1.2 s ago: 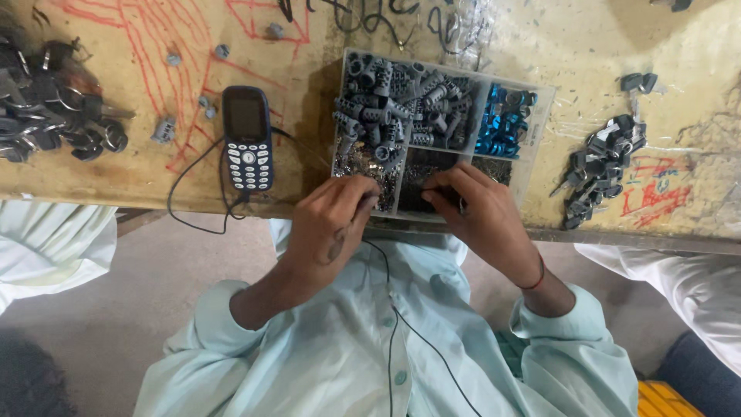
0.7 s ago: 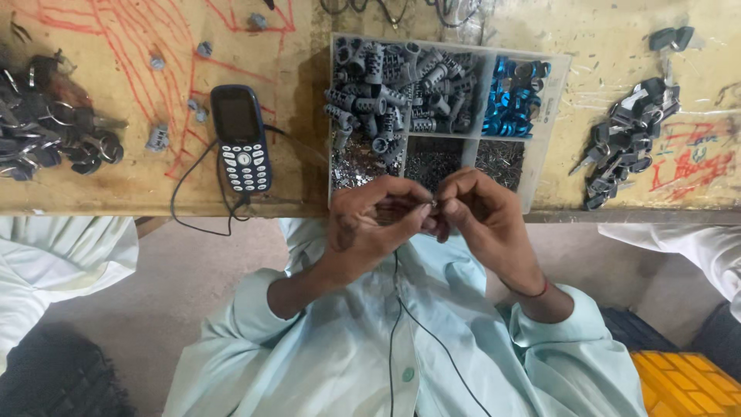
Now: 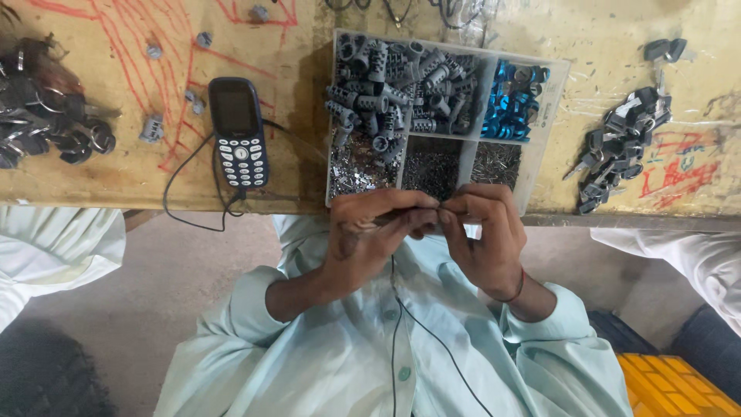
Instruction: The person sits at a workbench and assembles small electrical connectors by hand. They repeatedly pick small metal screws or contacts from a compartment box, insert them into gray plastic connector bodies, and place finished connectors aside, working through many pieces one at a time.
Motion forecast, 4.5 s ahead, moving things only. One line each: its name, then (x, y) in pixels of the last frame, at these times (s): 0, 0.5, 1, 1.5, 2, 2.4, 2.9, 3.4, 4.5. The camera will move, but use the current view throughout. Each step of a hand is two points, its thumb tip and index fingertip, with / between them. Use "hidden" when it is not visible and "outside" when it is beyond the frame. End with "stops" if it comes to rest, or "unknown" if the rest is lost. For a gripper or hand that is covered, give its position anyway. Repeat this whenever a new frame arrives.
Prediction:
left hand: (430, 212)/(433, 196) (426, 207)/(428, 203) (433, 205)/(440, 198) (440, 219)/(447, 209) (430, 200)/(433, 193) (432, 207)/(431, 200) (433, 213)/(438, 209) (439, 222)/(439, 213) (441, 222)/(444, 216)
right hand: (442, 206)/(458, 199) (495, 186)/(502, 178) (456, 210)/(465, 200) (464, 220)/(460, 217) (509, 169)/(511, 164) (516, 163)/(516, 165) (448, 219)/(457, 213) (457, 218)/(470, 216) (510, 116)/(514, 97)

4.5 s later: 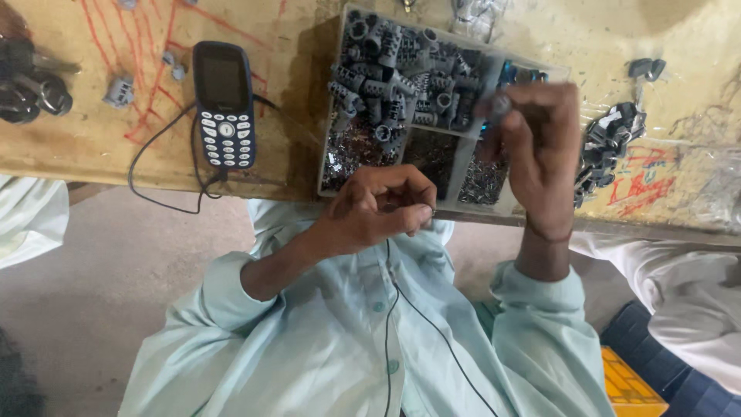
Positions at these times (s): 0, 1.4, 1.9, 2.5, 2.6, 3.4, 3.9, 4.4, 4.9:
gray plastic cylinder body: (500, 107) (432, 206) (433, 194) (432, 208) (421, 215) (421, 179) (422, 183) (420, 190) (417, 210)
shiny blue metal cap: hidden hidden (491, 156) (431, 205) (419, 215) (418, 177) (422, 181) (420, 188) (482, 152)
pair of black-headed keys: (645, 71) (645, 71) (645, 71) (645, 71) (645, 71) (645, 71) (567, 112) (585, 155) (430, 217)
left hand: (425, 216)/(428, 211) (426, 214)/(428, 195) (419, 210)/(432, 199) (412, 222)/(421, 215) (410, 233)/(417, 222) (413, 184)/(428, 162) (419, 186)/(434, 166) (412, 195)/(430, 176) (416, 220)/(434, 199)
right hand: (501, 116)/(507, 97) (509, 104)/(511, 98) (497, 164)/(497, 139) (441, 212)/(433, 196) (438, 222)/(441, 194) (666, 105)/(674, 85) (542, 127)/(562, 102) (596, 123)/(596, 128) (432, 219)/(433, 165)

